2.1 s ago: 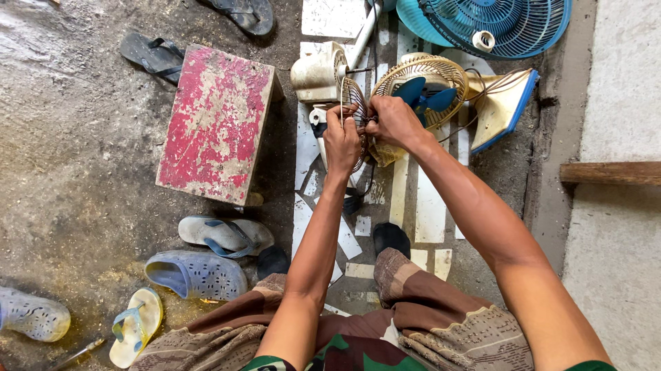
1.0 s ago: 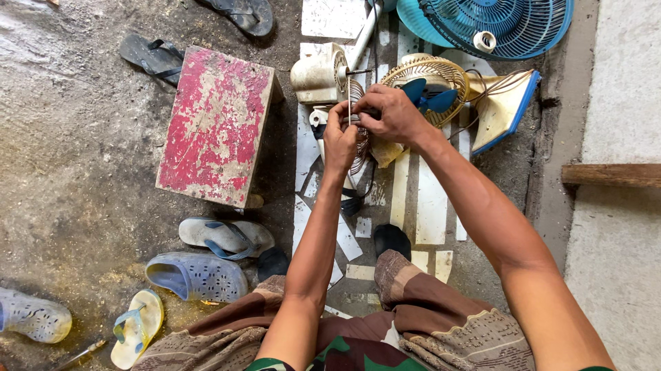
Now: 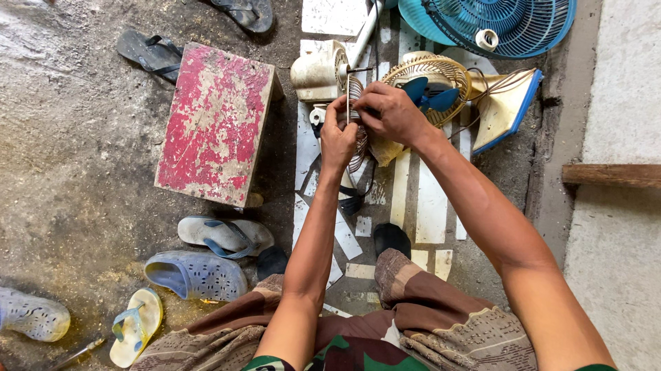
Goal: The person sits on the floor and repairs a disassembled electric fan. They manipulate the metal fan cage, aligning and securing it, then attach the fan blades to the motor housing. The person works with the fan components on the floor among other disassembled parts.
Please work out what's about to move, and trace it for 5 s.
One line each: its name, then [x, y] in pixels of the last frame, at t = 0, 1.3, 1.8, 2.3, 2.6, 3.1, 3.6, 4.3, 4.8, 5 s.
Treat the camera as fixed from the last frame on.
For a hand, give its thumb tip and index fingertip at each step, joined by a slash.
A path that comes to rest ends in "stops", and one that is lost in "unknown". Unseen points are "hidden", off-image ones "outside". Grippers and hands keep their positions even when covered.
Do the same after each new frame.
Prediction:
round metal wire fan cage: [355, 124] [349, 122] [350, 122] [349, 122] [350, 122] [351, 123] [350, 122] [338, 110] [350, 114] [352, 117]
left hand: [351, 124]/[346, 97] [335, 121]/[337, 106] [336, 121]/[340, 105] [337, 111]/[344, 106] [337, 113]/[345, 107] [340, 117]/[347, 109] [338, 117]/[348, 110] [310, 102]/[327, 101] [334, 108]/[347, 103] [341, 112]/[345, 98]
right hand: [362, 113]/[358, 106] [365, 128]/[366, 121] [370, 125]/[370, 116] [363, 112]/[358, 106] [361, 118]/[361, 113] [355, 115]/[356, 109] [356, 114]/[355, 110] [364, 117]/[362, 105] [352, 110]/[348, 101] [351, 108]/[349, 99]

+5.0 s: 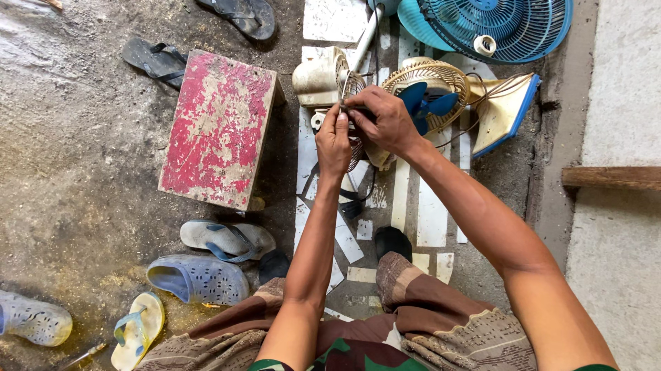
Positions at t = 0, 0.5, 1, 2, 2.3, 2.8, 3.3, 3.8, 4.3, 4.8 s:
left hand: [341, 116]/[345, 102] [345, 119]/[348, 111] [346, 118]/[349, 109] [340, 118]/[344, 109] [347, 119]/[349, 117] [347, 117]/[338, 117] stops
right hand: [351, 112]/[349, 103] [358, 118]/[356, 112] [357, 120]/[355, 112] [363, 124]/[359, 115] [358, 123]/[356, 117] [361, 132]/[358, 120] [366, 128]/[359, 122] [364, 128]/[363, 122] [364, 119]/[361, 117] [360, 112]/[358, 108]

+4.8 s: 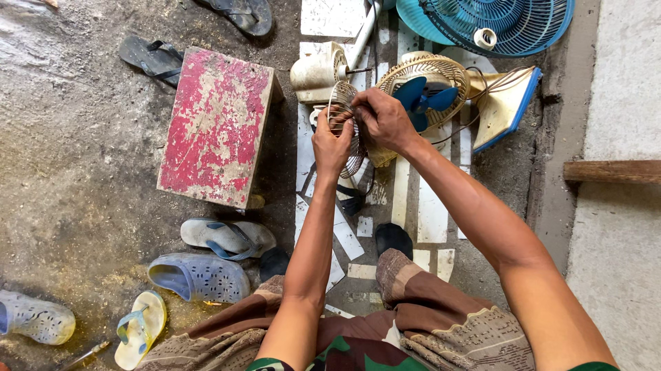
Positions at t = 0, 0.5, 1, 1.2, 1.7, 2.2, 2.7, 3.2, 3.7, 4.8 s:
right hand: [358, 109]/[356, 104] [360, 116]/[358, 113] [346, 117]/[342, 110] [344, 112]/[350, 108] [343, 111]/[343, 104] [343, 115]/[345, 111] [360, 117]/[358, 115] [361, 121]/[360, 116] stops

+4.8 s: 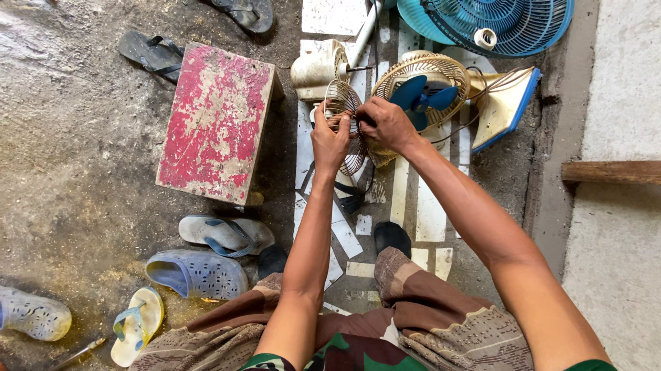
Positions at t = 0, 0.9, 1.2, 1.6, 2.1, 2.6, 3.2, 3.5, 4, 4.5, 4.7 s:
left hand: [345, 116]/[327, 99] [351, 115]/[331, 94] [351, 120]/[331, 98] [355, 122]/[339, 103] [353, 122]/[341, 95] [359, 125]/[337, 95] [359, 128]/[338, 93] [350, 122]/[336, 91] [355, 122]/[340, 99] stops
right hand: [360, 121]/[360, 113] [372, 125]/[366, 113] [366, 108]/[360, 96] [348, 105]/[346, 98] [346, 106]/[345, 101] [348, 111]/[352, 107] [350, 111]/[349, 106] [359, 119]/[356, 114] [362, 121]/[361, 113] [369, 126]/[369, 115] [371, 125]/[372, 117]

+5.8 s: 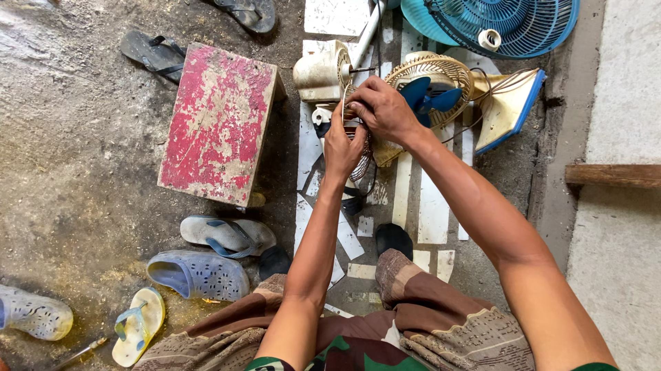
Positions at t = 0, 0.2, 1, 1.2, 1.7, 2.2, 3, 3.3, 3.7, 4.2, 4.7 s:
round metal wire fan cage: [355, 129] [360, 128] [358, 118] [357, 117] [356, 116] stops
left hand: [361, 122]/[345, 97] [363, 125]/[356, 115] [354, 124]/[345, 99] stops
right hand: [352, 106]/[352, 102] [356, 99]/[360, 97] [358, 111]/[361, 107] [354, 111]/[353, 106] [358, 117]/[355, 108] [368, 122]/[368, 114] [353, 110]/[350, 104] [364, 116]/[361, 111] [353, 108]/[350, 103] [364, 121]/[361, 116] [366, 126]/[369, 117]

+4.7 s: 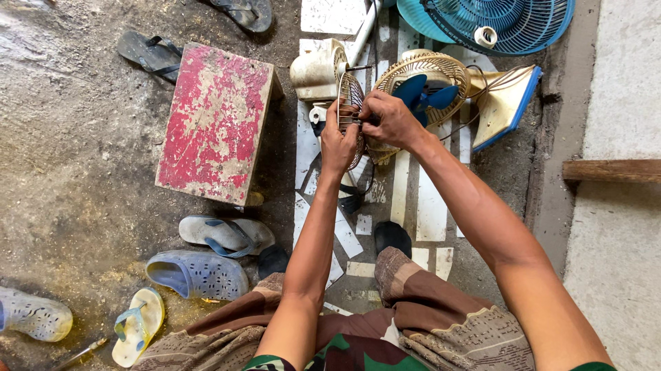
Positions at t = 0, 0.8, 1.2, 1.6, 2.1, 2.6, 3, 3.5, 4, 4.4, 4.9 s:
left hand: [351, 122]/[342, 98] [352, 124]/[343, 98] [351, 123]/[343, 97] [350, 126]/[343, 99] [352, 126]/[340, 96] [329, 123]/[315, 93] [320, 131]/[319, 95] [321, 127]/[329, 92] [322, 134]/[326, 96] [338, 122]/[333, 97] [339, 120]/[338, 102]
right hand: [364, 124]/[367, 115] [369, 128]/[374, 116] [370, 131]/[378, 122] [373, 116]/[374, 112] [367, 119]/[367, 112] [377, 107]/[376, 107] [354, 112]/[355, 99] [357, 103]/[356, 95] [365, 95]/[357, 79] [374, 83]/[365, 73] [349, 110]/[342, 94]

